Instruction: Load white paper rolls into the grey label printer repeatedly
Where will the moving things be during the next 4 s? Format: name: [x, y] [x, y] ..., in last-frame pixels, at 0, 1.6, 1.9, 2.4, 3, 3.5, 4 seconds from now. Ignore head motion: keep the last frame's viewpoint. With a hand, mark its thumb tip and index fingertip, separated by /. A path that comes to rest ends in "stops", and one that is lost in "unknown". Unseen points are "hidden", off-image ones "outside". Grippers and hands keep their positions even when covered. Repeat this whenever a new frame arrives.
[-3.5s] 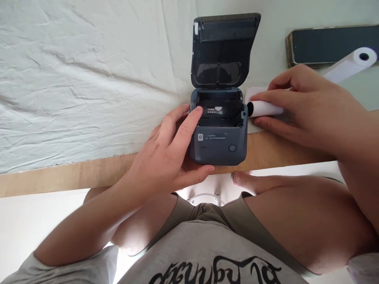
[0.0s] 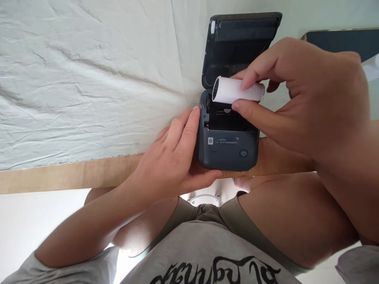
thin white paper roll with wide black core: [238, 91] [229, 128] hidden hidden hidden hidden hidden
left hand: [227, 176]/[211, 102] [217, 170]/[222, 146] [219, 173]/[223, 135] [218, 170]/[215, 115] [221, 171]/[203, 110] [222, 171]/[206, 110] [221, 174]/[200, 110]
right hand: [239, 100]/[242, 87] outside/[294, 14] [242, 109]/[233, 89] [235, 116]/[227, 91] [254, 120]/[239, 91] [252, 119]/[238, 101] [249, 117]/[252, 114]

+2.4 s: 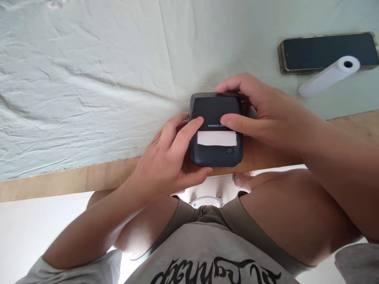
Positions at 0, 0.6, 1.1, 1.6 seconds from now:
left hand: [210, 167]/[202, 117] [214, 169]/[194, 113] [214, 168]/[196, 113] [213, 171]/[191, 113]
right hand: [220, 117]/[214, 94] [241, 119]/[227, 93] [239, 118]/[227, 103] [237, 117]/[242, 114]

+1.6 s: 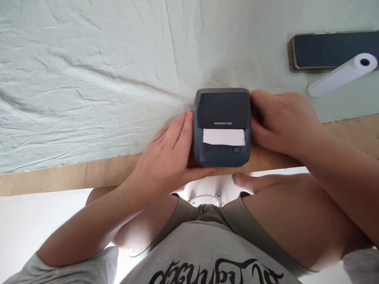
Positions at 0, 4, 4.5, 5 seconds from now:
thick white paper roll with narrow core: [342, 75] hidden [313, 73] [224, 104]
left hand: [217, 171]/[196, 110] [208, 158]/[190, 109] stops

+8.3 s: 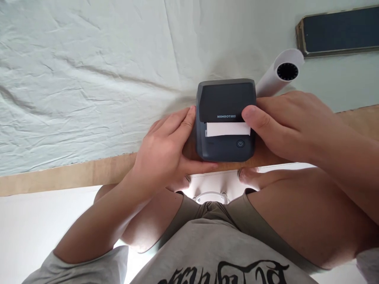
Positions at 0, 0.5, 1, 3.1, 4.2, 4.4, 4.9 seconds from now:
thin white paper roll with wide black core: [278, 76] [278, 76] [278, 76] [278, 76] [267, 88] [268, 86] [267, 84]
thick white paper roll with narrow core: hidden hidden [226, 113] [347, 51] stops
left hand: [222, 167]/[205, 110] [212, 160]/[198, 108] [216, 160]/[196, 106] [214, 162]/[197, 107] [216, 163]/[196, 107] stops
right hand: [227, 109]/[266, 127] [229, 120]/[279, 122] [236, 93]/[235, 88] unknown

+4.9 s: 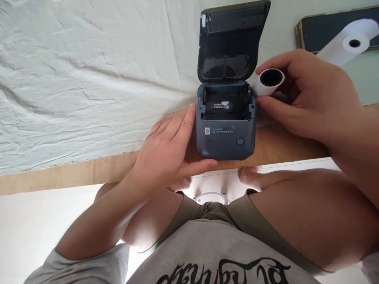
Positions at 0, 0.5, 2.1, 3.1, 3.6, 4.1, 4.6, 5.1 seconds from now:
grey label printer: [226, 119] [226, 119] [226, 119] [227, 119] [227, 116] [229, 112] [225, 109] [223, 110]
thin white paper roll with wide black core: [267, 82] [267, 82] [224, 104] hidden hidden hidden hidden hidden
left hand: [217, 159]/[194, 105] [215, 158]/[193, 105] [216, 160]/[196, 105] [215, 159]/[217, 130] [212, 155]/[213, 110] [212, 150]/[218, 103] [213, 153]/[214, 99] [213, 154]/[212, 101]
right hand: [255, 99]/[250, 77] [257, 101]/[251, 70] [227, 90]/[237, 92] [274, 58]/[257, 32] [226, 108]/[221, 80] [243, 103]/[230, 75] [235, 95]/[228, 74] [223, 100]/[227, 73]

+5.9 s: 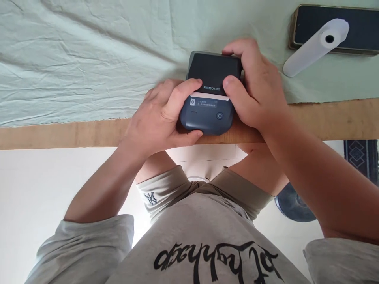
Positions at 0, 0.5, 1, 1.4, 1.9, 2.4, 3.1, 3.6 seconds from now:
thin white paper roll with wide black core: hidden hidden hidden hidden [214, 88] [299, 30] [268, 69] [268, 69]
thick white paper roll with narrow core: [315, 48] [315, 48] [315, 48] [315, 48] [315, 48] [314, 49] [312, 49] [316, 57]
left hand: [202, 136]/[199, 84] [202, 143]/[192, 79] [204, 141]/[197, 85] [199, 123]/[194, 82] [199, 122]/[195, 84] [199, 123]/[191, 82] [198, 122]/[190, 80] [198, 123]/[194, 82]
right hand: [220, 81]/[215, 59] [220, 82]/[215, 64] [229, 77]/[224, 53] [214, 87]/[235, 48] [223, 71]/[221, 66] [287, 9]/[277, 16] [282, 64]/[315, 20] [279, 73]/[323, 28]

